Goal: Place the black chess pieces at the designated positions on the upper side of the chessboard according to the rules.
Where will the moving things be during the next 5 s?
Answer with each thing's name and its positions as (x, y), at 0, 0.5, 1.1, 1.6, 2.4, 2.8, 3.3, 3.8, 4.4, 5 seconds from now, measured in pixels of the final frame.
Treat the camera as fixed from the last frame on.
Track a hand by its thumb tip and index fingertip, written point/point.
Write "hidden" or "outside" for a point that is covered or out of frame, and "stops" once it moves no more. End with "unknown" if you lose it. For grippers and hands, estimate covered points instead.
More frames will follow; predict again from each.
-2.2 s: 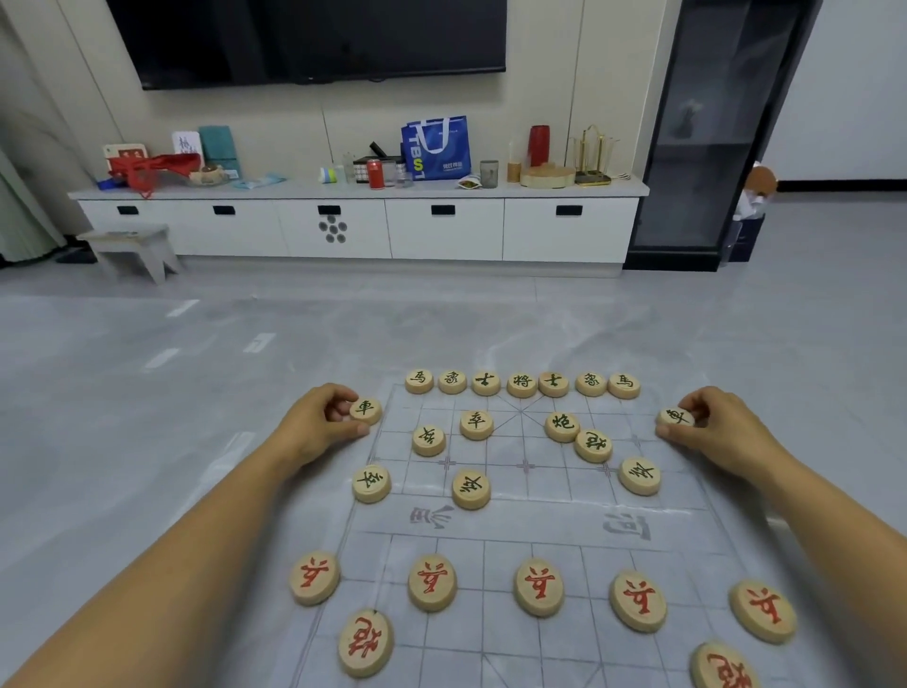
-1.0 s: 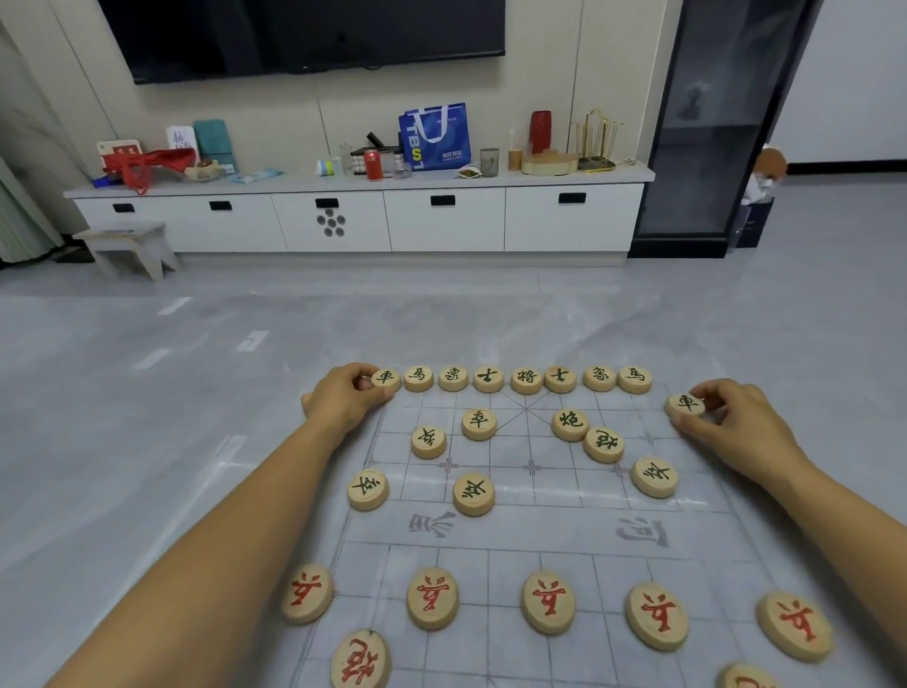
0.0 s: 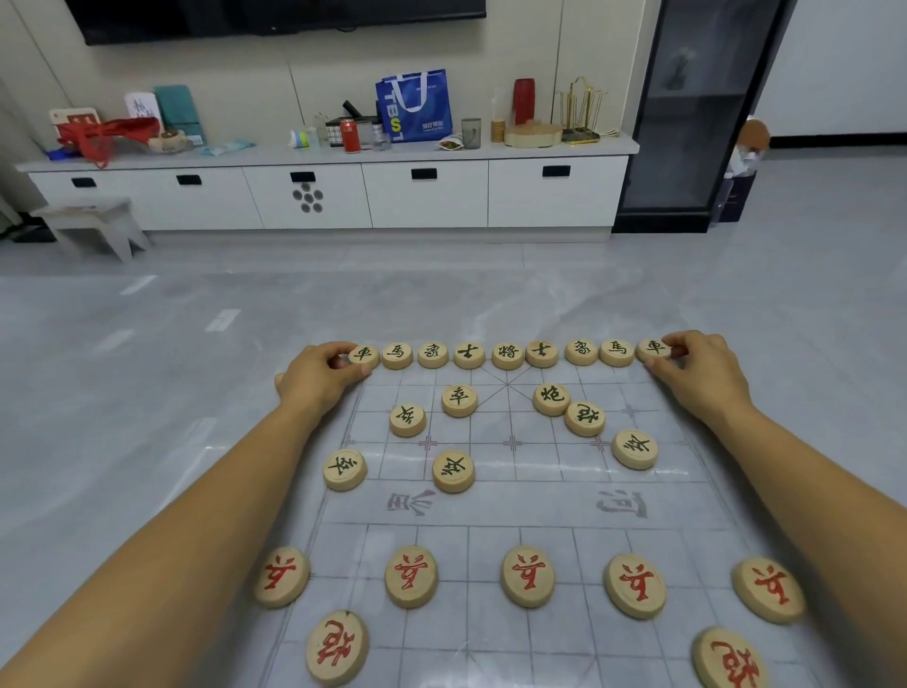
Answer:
black cannon chess piece: (551, 399) (551, 399) (551, 399) (551, 399) (537, 401) (534, 404) (508, 404) (422, 414) (387, 402) (386, 402)
black cannon chess piece: (584, 418) (584, 418) (584, 418) (584, 418) (584, 418) (584, 418) (627, 415) (632, 429) (642, 403) (673, 382)
black soldier chess piece: (407, 418) (407, 418) (407, 418) (407, 418) (390, 444) (371, 481) stops
left hand: (369, 357)/(358, 343) (369, 357)/(353, 340) (372, 362)/(351, 342) (342, 394)/(336, 379) (404, 446)/(395, 422) (404, 402)/(416, 384) (511, 403)/(520, 399) (428, 416)/(438, 393) (399, 412)/(388, 380) (403, 421)/(379, 390)
right hand: (643, 349)/(666, 337) (644, 353)/(666, 338) (643, 352)/(671, 335) (646, 364)/(647, 348) (543, 393)/(543, 378) (636, 397)/(625, 392) (611, 423)/(618, 398) (602, 440)/(627, 407) (620, 414)/(639, 391) (658, 387)/(668, 374)

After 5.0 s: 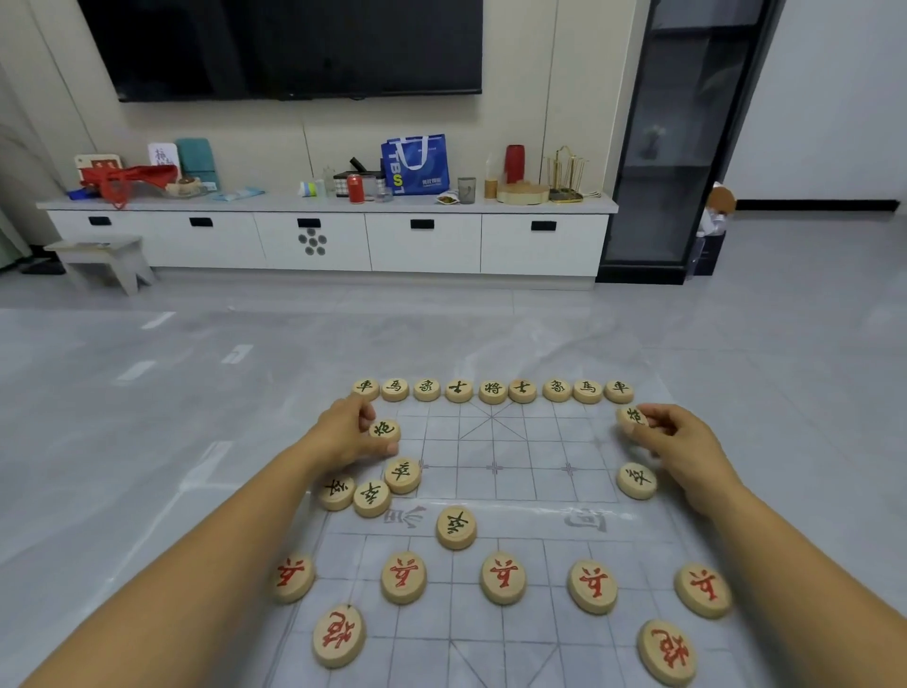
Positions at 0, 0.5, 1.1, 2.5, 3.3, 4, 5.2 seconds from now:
black cannon chess piece: (632, 417) (598, 436) stops
black soldier chess piece: (371, 496) (371, 496) (371, 496) (371, 496) (365, 467) (341, 470) (338, 462)
black soldier chess piece: (402, 475) (402, 475) (402, 475) (402, 475) (424, 463) (423, 461) (505, 460)
left hand: (398, 447)/(378, 419) (386, 448)/(385, 415) (388, 443)/(382, 420) (371, 518)/(373, 466) (381, 477)/(373, 442) (358, 469)/(340, 454) (458, 459)/(465, 442)
right hand: (619, 421)/(628, 410) (587, 444)/(592, 421) (588, 446)/(599, 424) (432, 474)/(441, 447) (414, 479)/(417, 446) (410, 475)/(423, 447) (489, 464)/(491, 437)

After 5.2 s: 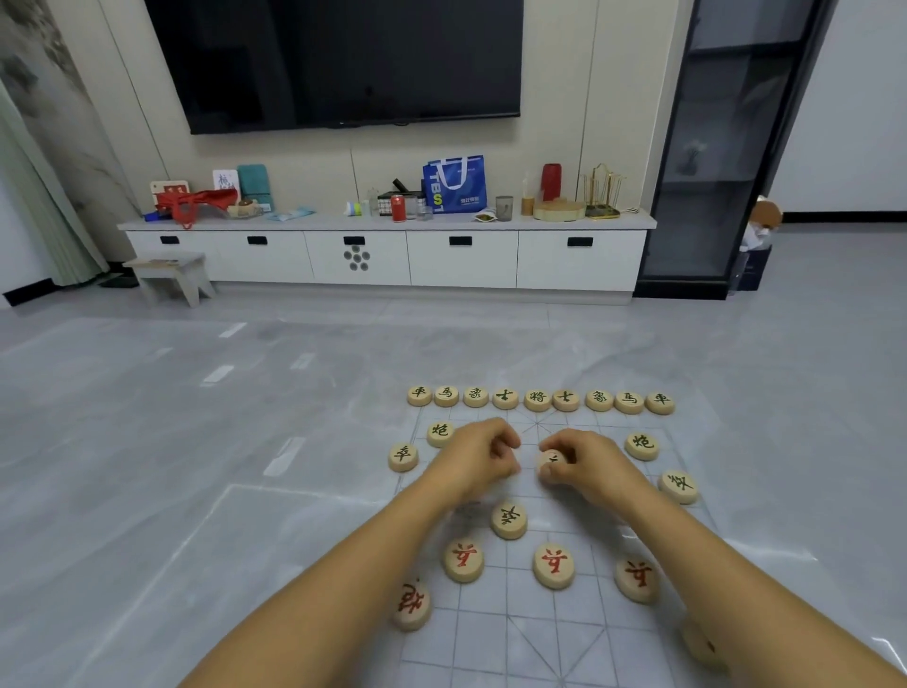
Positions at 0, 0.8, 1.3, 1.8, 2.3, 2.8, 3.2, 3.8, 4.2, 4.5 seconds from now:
black soldier chess piece: (679, 487) (679, 487) (679, 487) (679, 487) (668, 482) (658, 477) (621, 470) stops
left hand: (509, 459)/(516, 444) (413, 462)/(400, 440) stops
right hand: (538, 465)/(538, 441) (535, 473)/(534, 437) (536, 475)/(543, 446) (530, 474)/(544, 448) (601, 420)/(609, 407) (647, 488)/(650, 461) (595, 476)/(620, 453) (603, 477)/(618, 450) (607, 474)/(614, 448) (602, 475)/(618, 456)

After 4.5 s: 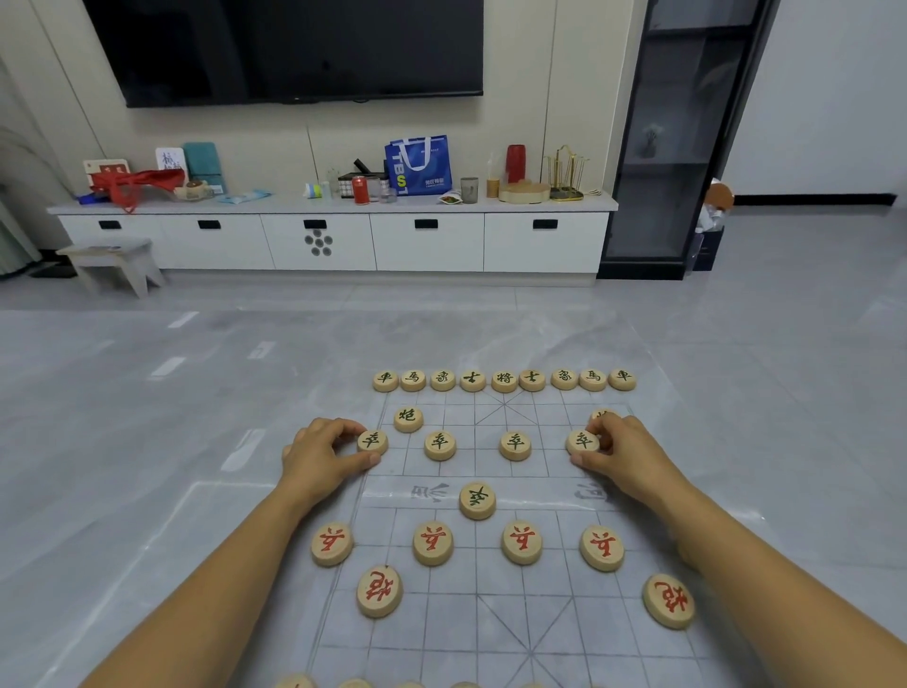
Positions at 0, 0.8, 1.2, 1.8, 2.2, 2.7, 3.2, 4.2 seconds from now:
black soldier chess piece: (478, 499) (567, 452) (664, 453) (655, 446) stops
right hand: (568, 452)/(583, 432) (553, 453)/(560, 440) (641, 456)/(662, 432) (633, 453)/(656, 425) (646, 454)/(646, 431) stops

